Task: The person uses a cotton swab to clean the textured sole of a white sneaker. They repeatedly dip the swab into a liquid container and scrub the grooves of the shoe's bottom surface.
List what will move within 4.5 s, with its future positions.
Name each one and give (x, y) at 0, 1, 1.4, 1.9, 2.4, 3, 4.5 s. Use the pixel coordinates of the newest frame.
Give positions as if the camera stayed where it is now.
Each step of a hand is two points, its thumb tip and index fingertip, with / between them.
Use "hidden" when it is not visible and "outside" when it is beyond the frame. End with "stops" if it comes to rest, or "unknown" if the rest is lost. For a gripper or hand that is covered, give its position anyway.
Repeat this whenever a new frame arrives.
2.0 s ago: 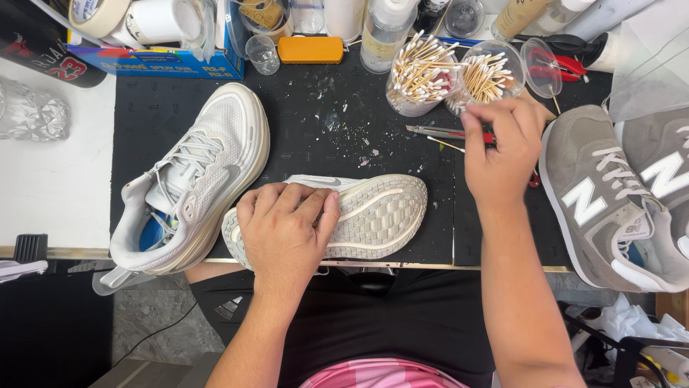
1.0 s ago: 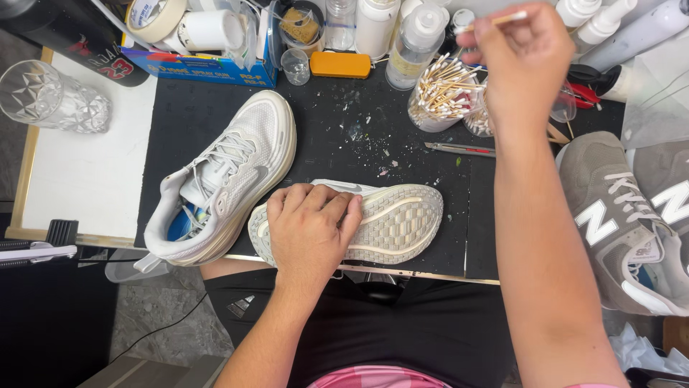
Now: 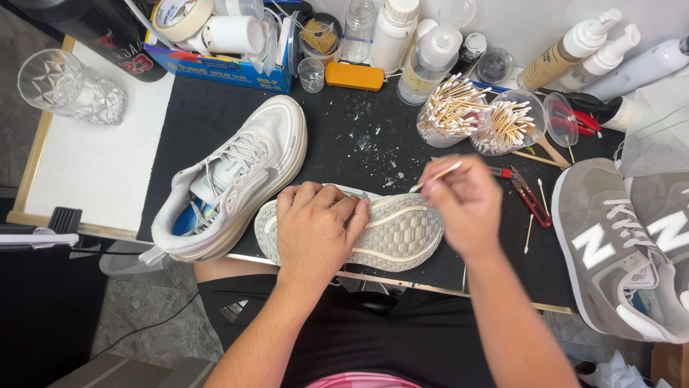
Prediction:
wooden cotton swab: (436, 177) (423, 192) (417, 199) (416, 196) (416, 193) (417, 200) (493, 62)
right hand: (432, 182)/(439, 174) (408, 199)/(410, 193) (405, 202)/(408, 198) (401, 201)/(407, 198) (403, 199)/(409, 194) (403, 204)/(407, 200) (476, 68)/(482, 61)

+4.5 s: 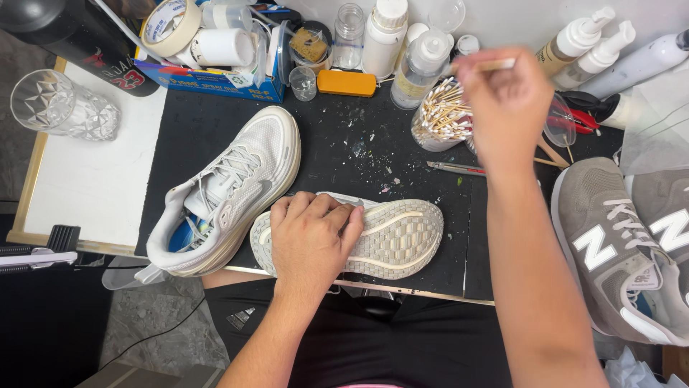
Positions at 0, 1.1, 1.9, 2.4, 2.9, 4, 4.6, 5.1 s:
wooden cotton swab: (482, 67) (411, 209) (412, 207) (418, 207) (417, 210) (412, 220) (410, 226) (409, 226)
right hand: (466, 73)/(471, 65) (397, 212)/(399, 210) (398, 212)/(400, 210) (403, 212)/(405, 208) (400, 215)/(405, 212) (393, 217)/(402, 215) stops

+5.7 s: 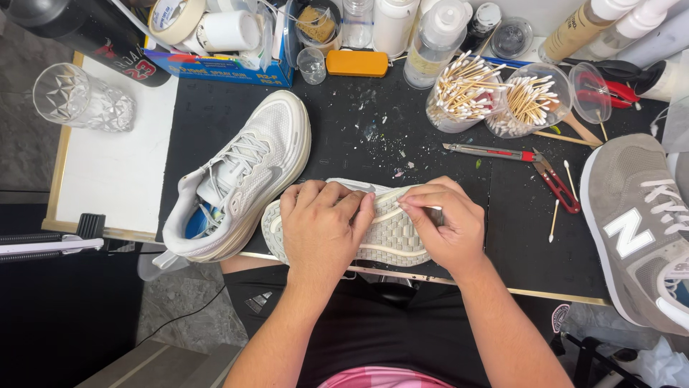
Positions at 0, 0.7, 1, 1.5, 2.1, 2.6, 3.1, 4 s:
wooden cotton swab: (421, 206) (414, 201) (420, 197) (417, 208) (412, 190) (410, 193) (413, 202) (412, 201)

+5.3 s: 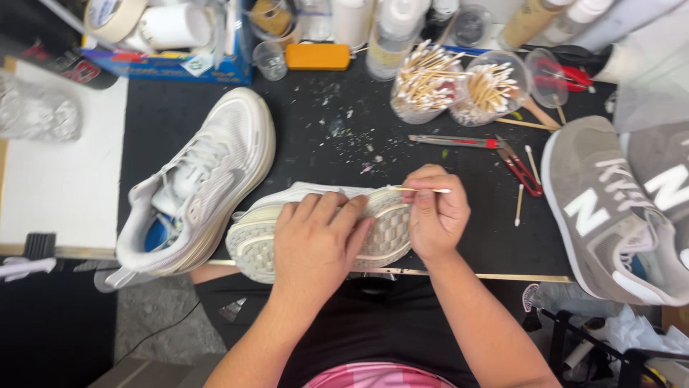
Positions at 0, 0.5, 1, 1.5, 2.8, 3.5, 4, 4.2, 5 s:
wooden cotton swab: (419, 190) (473, 96) hidden hidden hidden hidden hidden hidden hidden
left hand: (370, 219)/(362, 200) (368, 197)/(352, 200) (365, 195)/(350, 200) (362, 193)/(347, 201) (361, 189)/(346, 195) stops
right hand: (419, 187)/(415, 184) (469, 100)/(491, 84) (428, 81)/(438, 81) (416, 88)/(426, 91) (473, 85)/(489, 62) (463, 90)/(485, 69) (462, 83)/(472, 70) (467, 76)/(473, 69) (490, 72)/(496, 62)

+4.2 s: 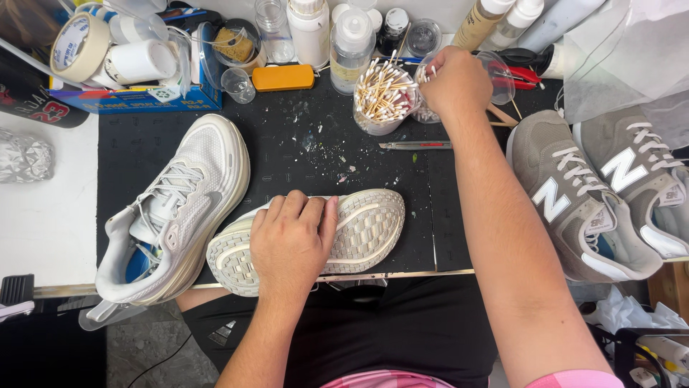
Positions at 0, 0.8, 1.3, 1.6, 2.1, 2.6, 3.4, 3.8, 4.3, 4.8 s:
bunch of cotton swabs: hidden (462, 70) (478, 68) (474, 111) (436, 161) (435, 163) (431, 154) (424, 162) stops
wooden cotton swab: hidden hidden hidden hidden hidden hidden hidden (395, 41) (385, 29) (391, 28)
left hand: (333, 200)/(321, 205) (333, 199)/(320, 206) (333, 198)/(321, 204) (334, 198)/(321, 205) (335, 199)/(321, 204) (336, 198)/(323, 205) (335, 201)/(324, 207) (336, 203)/(324, 213) (335, 204)/(324, 213) (322, 202)/(316, 191)
right hand: (429, 82)/(434, 74) (447, 76)/(451, 66) (483, 69)/(486, 60) (487, 111)/(495, 103) (440, 165)/(443, 159) (437, 170)/(445, 164) (442, 158)/(445, 153) (406, 49)/(410, 47) (392, 34)/(396, 33) (396, 28)/(405, 34)

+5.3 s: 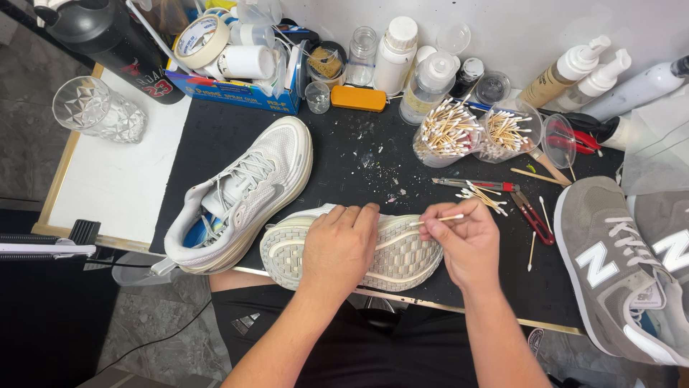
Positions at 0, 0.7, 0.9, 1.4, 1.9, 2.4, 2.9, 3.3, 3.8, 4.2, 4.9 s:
white sneaker with textured sole: (353, 248) (350, 246) (350, 246) (352, 250) (362, 246) (368, 249) (368, 245) (363, 243) (362, 241) stops
wooden cotton swab: (437, 220) (422, 221) (421, 220) (429, 214) (448, 205) (475, 64) (463, 160) (420, 219) stops
left hand: (375, 221)/(373, 208) (392, 253)/(373, 222) (392, 253)/(372, 222) (379, 277)/(375, 220) (357, 285)/(369, 217) (378, 265)/(370, 220) (379, 243)/(370, 217) (377, 231)/(368, 216) (372, 220)/(368, 214) stops
right hand: (433, 222)/(447, 217) (409, 222)/(415, 218) (412, 220)/(414, 214) (417, 215)/(423, 209) (433, 210)/(439, 203) (464, 64)/(466, 59) (451, 163)/(453, 160) (408, 220)/(413, 217) (405, 220)/(409, 218) stops

